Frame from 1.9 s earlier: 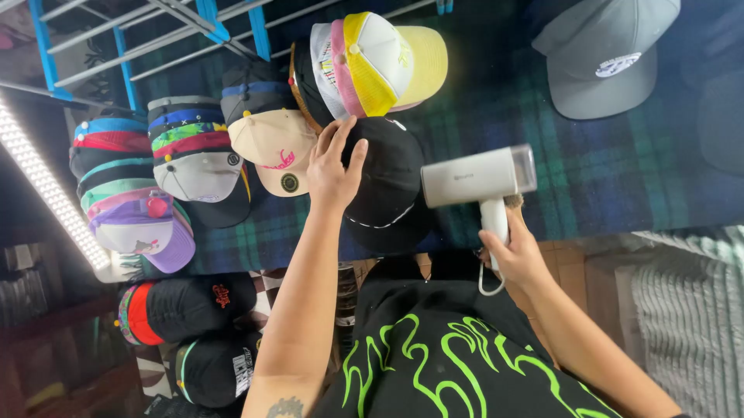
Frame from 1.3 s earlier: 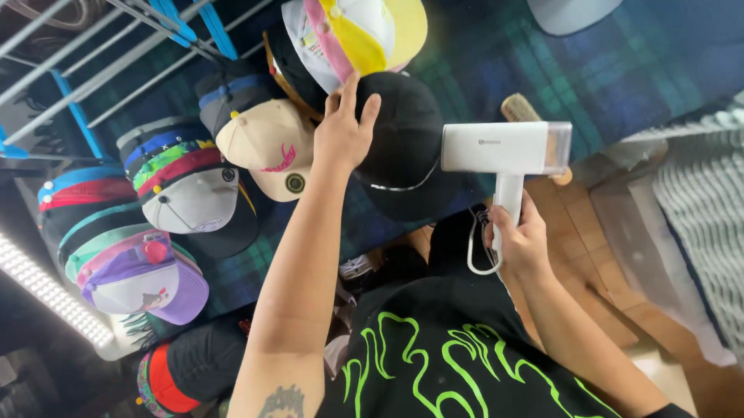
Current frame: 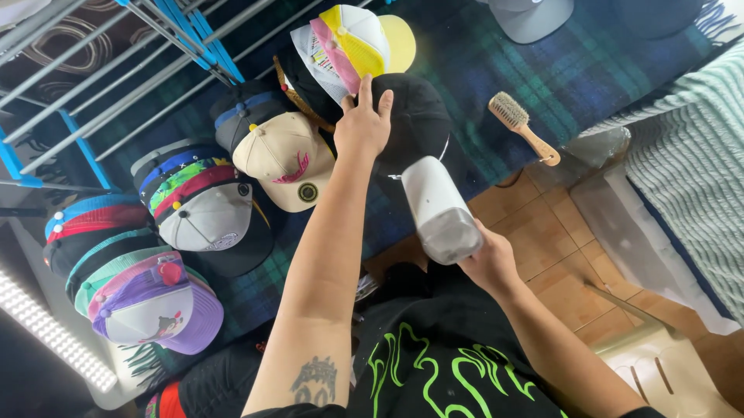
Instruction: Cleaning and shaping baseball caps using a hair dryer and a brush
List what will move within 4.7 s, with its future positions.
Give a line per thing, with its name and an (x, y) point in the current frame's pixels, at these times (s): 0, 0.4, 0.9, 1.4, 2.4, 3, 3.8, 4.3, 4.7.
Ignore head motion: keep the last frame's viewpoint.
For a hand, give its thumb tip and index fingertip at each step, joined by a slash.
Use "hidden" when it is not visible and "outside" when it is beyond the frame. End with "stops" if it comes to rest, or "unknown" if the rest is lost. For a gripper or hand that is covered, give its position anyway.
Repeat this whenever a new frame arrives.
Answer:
white handheld steamer (hair dryer): (442, 211) (405, 226) (402, 221) (498, 151) (379, 219) (491, 185) (501, 144) (483, 76) (458, 72)
black cap with white lettering: (415, 128) (405, 134) (405, 135) (406, 138) (403, 139) (401, 139) (404, 140) (400, 148) (398, 151)
left hand: (387, 91)/(366, 78) (364, 114)/(347, 98) (368, 183)/(378, 184) (404, 196)/(410, 200) (366, 208)/(401, 199) (383, 189)/(417, 185) (386, 187)/(422, 189) (403, 196)/(416, 211) (416, 203)/(416, 209)
right hand: (451, 246)/(459, 223) (439, 256)/(436, 224) (431, 252)/(434, 224) (486, 205)/(492, 197) (419, 247)/(414, 220) (475, 235)/(486, 231) (490, 198)/(492, 191) (493, 114)/(494, 115) (466, 107)/(468, 108)

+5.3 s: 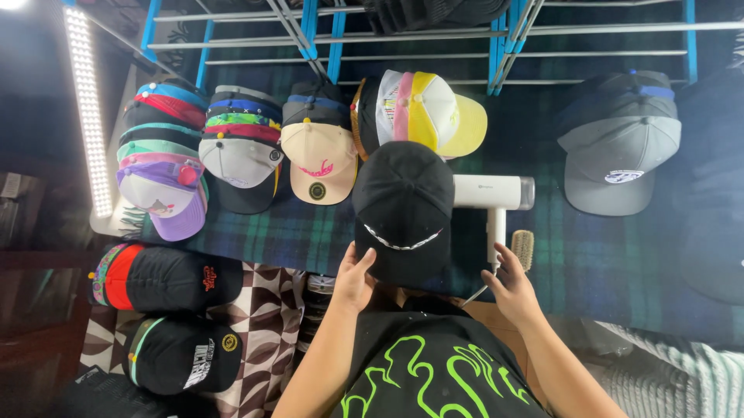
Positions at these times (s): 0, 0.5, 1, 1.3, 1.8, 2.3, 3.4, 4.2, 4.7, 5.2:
black cap with white lettering: (403, 209) (406, 223) (360, 272) (345, 258) (351, 267) (468, 253) (603, 165) stops
left hand: (376, 249)/(370, 242) (337, 229)/(338, 211) (335, 241)/(338, 223) (307, 229)/(314, 215) (339, 236)/(344, 221) (421, 228)/(425, 221) (571, 198)/(550, 202) (548, 200)/(543, 195) (315, 177)/(320, 170) (301, 180)/(289, 174)
right hand: (485, 274)/(499, 245) (542, 217)/(538, 171) (372, 239)/(367, 215) (403, 251)/(395, 238) (369, 314)/(371, 265) (528, 316)/(529, 283) (626, 220)/(637, 201) (571, 267)/(576, 249) (376, 248)/(362, 232) (344, 184)/(364, 175)

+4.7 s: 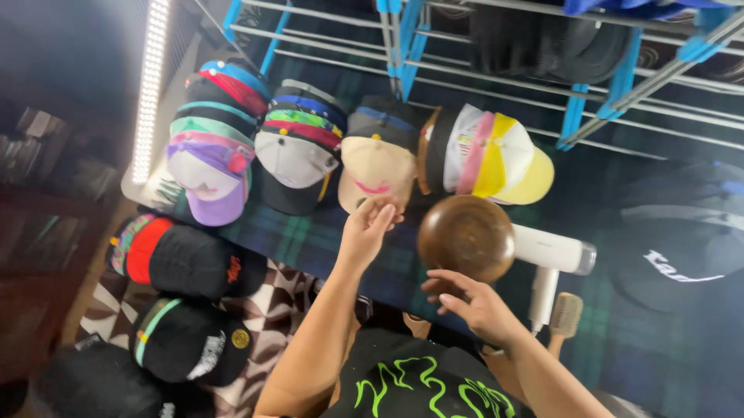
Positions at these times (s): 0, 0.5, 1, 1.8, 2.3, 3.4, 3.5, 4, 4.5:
beige cap with pink lettering: (377, 172) (379, 175) (359, 197) (495, 327) (506, 269) (460, 247) (460, 247) (465, 248) (463, 259)
left hand: (390, 208)/(395, 201) (353, 195)/(339, 185) (331, 208)/(331, 196) (487, 310)/(497, 300) (480, 213)/(482, 187) (418, 196)/(426, 191) (416, 194)/(423, 184) (436, 221)/(437, 200) (478, 201)/(477, 191)
right hand: (441, 297)/(427, 275) (397, 209)/(416, 203) (388, 229)/(391, 224) (539, 298)/(543, 278) (544, 295)/(554, 264) (513, 297)/(528, 284) (534, 283)/(547, 269) (499, 239)/(517, 218) (488, 213)/(493, 197)

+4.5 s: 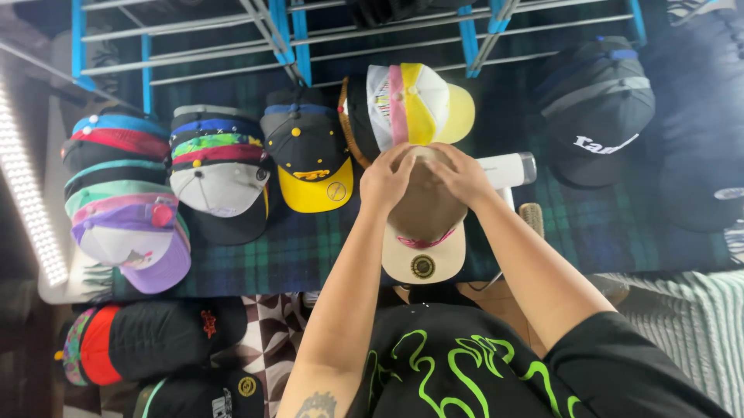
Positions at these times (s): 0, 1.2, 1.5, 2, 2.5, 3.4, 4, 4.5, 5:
beige cap with pink lettering: (424, 215) (418, 210) (414, 210) (412, 212) (410, 208) (421, 208) (413, 211) (425, 204) (423, 204)
wooden brush: (532, 221) (532, 221) (532, 221) (532, 221) (535, 240) (556, 213) (422, 202) (351, 304) (432, 134)
left hand: (416, 155)/(411, 146) (395, 258)/(393, 256) (396, 260)/(391, 255) (395, 260)/(389, 257) (402, 267)/(394, 267) (403, 263)/(396, 260) (402, 262)/(394, 253) stops
right hand: (430, 163)/(428, 146) (441, 245)/(457, 222) (446, 248)/(457, 226) (446, 252)/(449, 241) (538, 255)/(546, 237) (557, 228)/(548, 226) (448, 240)/(455, 178) (403, 309)/(369, 295) (465, 145)/(488, 147)

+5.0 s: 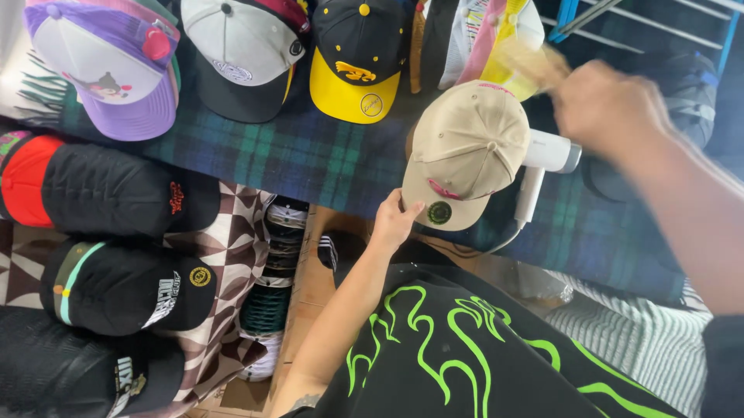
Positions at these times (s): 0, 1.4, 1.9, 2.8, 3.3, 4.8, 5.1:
wooden brush: (542, 70) (501, 148) (507, 263) (479, 296) (412, 174) (529, 222) (452, 194)
left hand: (421, 203)/(413, 193) (419, 205)/(407, 196) (417, 206)/(406, 196) (418, 205)/(412, 206) (404, 202)/(411, 203) (432, 213)/(426, 210) (428, 213)/(427, 208)
right hand: (564, 98)/(579, 112) (527, 172)/(520, 171) (507, 294)/(516, 268) (485, 330)/(488, 302) (426, 213)/(415, 195) (563, 249)/(533, 228) (486, 192)/(444, 199)

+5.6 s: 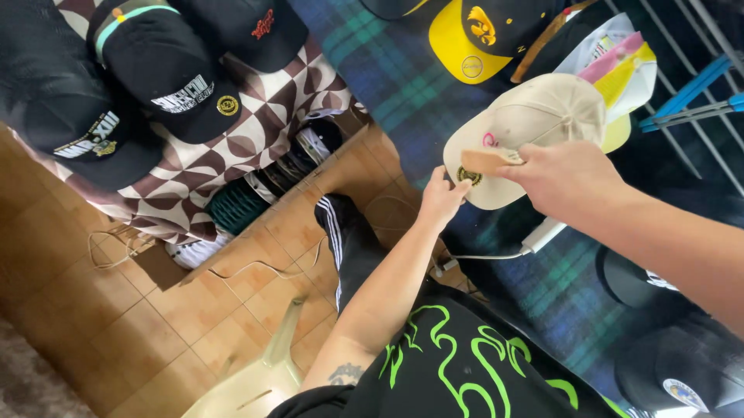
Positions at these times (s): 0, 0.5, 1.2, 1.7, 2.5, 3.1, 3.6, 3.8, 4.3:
beige cap with pink lettering: (532, 130) (540, 129) (539, 132) (525, 138) (510, 137) (521, 140) (510, 151) (519, 142) (520, 143)
wooden brush: (494, 163) (486, 103) (454, 125) (561, 222) (586, 163) (587, 91) (488, 84) (568, 48) (523, 203)
left hand: (470, 181)/(457, 170) (469, 183)/(455, 169) (469, 182)/(457, 171) (462, 188)/(459, 179) (460, 183)/(449, 179) (463, 145)/(459, 140) (457, 149)/(453, 148) (457, 146)/(454, 146) (466, 144)/(458, 143)
right hand: (540, 183)/(501, 170) (492, 134)/(494, 138) (480, 149)/(472, 144) (567, 251)/(564, 228) (573, 192)/(587, 174) (608, 126)/(602, 128) (507, 82)/(513, 88) (594, 49)/(576, 53) (500, 218)/(507, 214)

